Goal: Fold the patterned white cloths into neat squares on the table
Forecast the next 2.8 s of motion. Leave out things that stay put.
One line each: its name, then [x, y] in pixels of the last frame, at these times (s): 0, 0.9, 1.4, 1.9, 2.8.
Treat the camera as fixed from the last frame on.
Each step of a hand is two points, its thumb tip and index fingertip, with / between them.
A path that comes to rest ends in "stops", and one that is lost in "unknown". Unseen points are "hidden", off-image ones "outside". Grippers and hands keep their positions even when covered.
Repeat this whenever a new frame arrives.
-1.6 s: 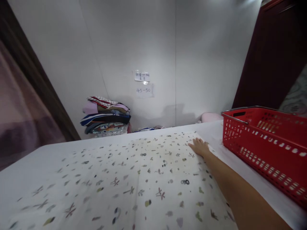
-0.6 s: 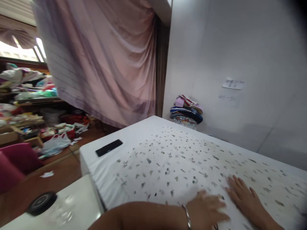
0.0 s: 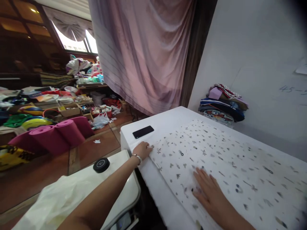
patterned white cloth: [230, 171] [228, 170] [227, 171] [221, 166] [220, 168]
left hand: [151, 148]/[149, 146] [156, 149]/[157, 149] [156, 151]/[157, 151] [151, 147]/[151, 149] [150, 149]/[150, 150]
right hand: [196, 193]/[193, 173] [169, 159]/[167, 157] [161, 149]/[158, 150] [153, 151]/[151, 148] [157, 150]/[156, 149]

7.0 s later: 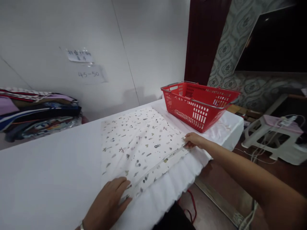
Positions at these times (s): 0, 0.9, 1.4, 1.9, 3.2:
patterned white cloth: [140, 142] [140, 147] [138, 148] [140, 149] [99, 190]
left hand: [129, 198]/[131, 185] [107, 216]/[117, 206] unknown
right hand: [184, 141]/[184, 140] [191, 144]/[193, 145] [193, 146]/[194, 145] [190, 145]/[193, 144] [151, 215]/[146, 207]

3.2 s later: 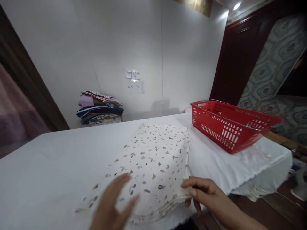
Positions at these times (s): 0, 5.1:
patterned white cloth: [151, 163] [139, 161]
right hand: [189, 192]/[182, 189] [157, 123]/[159, 125]

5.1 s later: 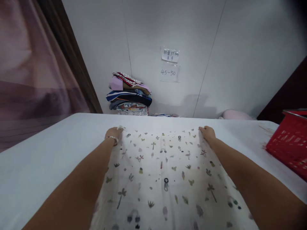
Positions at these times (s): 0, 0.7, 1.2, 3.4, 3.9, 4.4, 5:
patterned white cloth: [166, 176] [165, 172] [165, 170] [176, 206] [161, 195] [161, 196] [167, 202]
right hand: [199, 127]/[202, 131] [177, 134]/[176, 132] [176, 132]/[175, 129] unknown

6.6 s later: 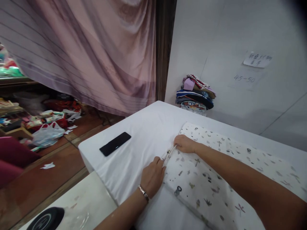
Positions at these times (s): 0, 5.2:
patterned white cloth: [230, 176] [218, 172]
right hand: [178, 146]/[175, 147] outside

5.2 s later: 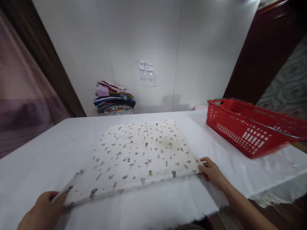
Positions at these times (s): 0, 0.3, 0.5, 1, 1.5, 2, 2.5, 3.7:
right hand: [199, 166]/[198, 162] [202, 170]/[197, 160] [185, 162]/[180, 153] [140, 135]/[142, 129] [139, 131]/[142, 126] [138, 131]/[141, 127] [138, 130]/[140, 126] [138, 128]/[140, 125]

